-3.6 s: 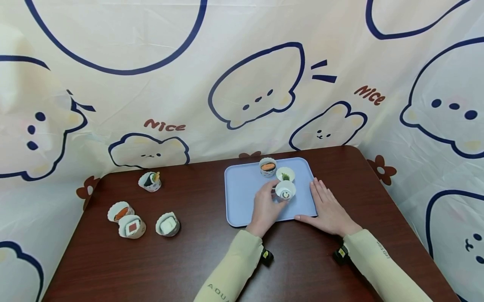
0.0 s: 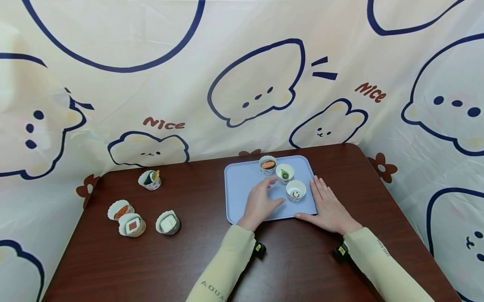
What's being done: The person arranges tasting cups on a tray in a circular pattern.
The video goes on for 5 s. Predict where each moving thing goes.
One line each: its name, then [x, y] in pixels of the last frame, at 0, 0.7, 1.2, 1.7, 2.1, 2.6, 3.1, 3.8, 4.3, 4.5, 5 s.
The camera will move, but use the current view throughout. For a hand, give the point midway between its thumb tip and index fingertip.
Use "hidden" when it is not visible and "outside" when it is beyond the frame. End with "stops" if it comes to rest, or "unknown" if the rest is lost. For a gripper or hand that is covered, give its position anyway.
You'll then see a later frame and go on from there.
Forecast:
left hand: [276, 189] [257, 181] [238, 180] [216, 183] [200, 187] [180, 193] [168, 202] [164, 221] [163, 222] [165, 223] [168, 222]

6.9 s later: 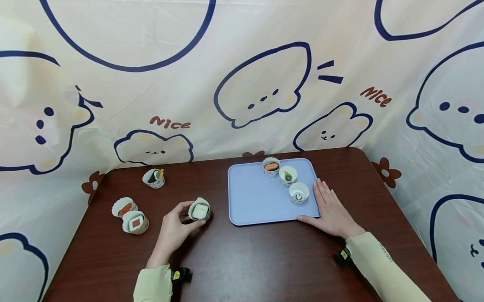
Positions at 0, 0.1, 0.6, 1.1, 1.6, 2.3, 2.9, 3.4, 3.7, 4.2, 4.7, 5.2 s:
paper cup with pale green square sushi: [200, 210] [202, 210] [214, 207] [232, 205] [252, 205] [271, 203] [278, 203] [280, 201] [280, 201] stops
left hand: [196, 212] [197, 212] [209, 210] [228, 207] [248, 207] [268, 204] [274, 204] stops

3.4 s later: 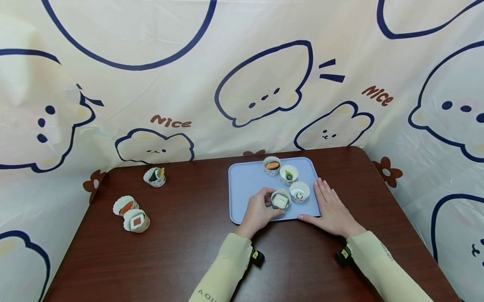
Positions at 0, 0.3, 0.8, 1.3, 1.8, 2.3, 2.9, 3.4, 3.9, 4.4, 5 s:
left hand: [276, 201] [276, 202] [277, 203] [277, 204] [276, 201] [271, 200] [258, 196] [247, 195] [232, 193] [216, 194] [191, 194]

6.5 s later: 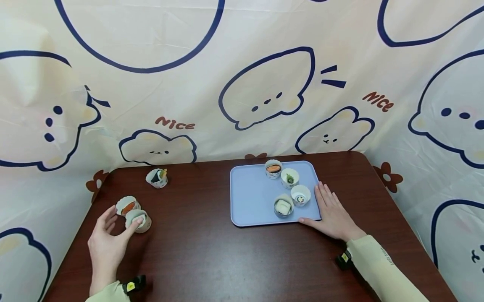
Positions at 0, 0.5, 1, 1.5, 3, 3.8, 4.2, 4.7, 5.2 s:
paper cup with red-centered square sushi: [138, 221] [138, 220] [137, 220] [138, 221] [145, 216] [173, 208] [182, 206] [191, 205] [202, 203]
left hand: [121, 212] [130, 220] [130, 222] [130, 221] [138, 217] [167, 209] [176, 207] [186, 206] [196, 206]

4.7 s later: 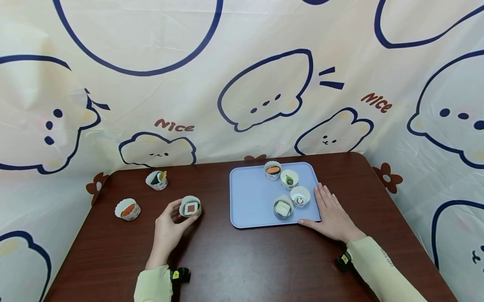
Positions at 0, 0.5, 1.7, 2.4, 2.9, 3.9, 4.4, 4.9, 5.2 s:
paper cup with red-centered square sushi: [191, 207] [201, 205] [235, 203] [251, 205] [259, 205] [262, 204] stops
left hand: [185, 208] [196, 208] [230, 204] [247, 205] [254, 206] [257, 204] [258, 203] [251, 202] [244, 200]

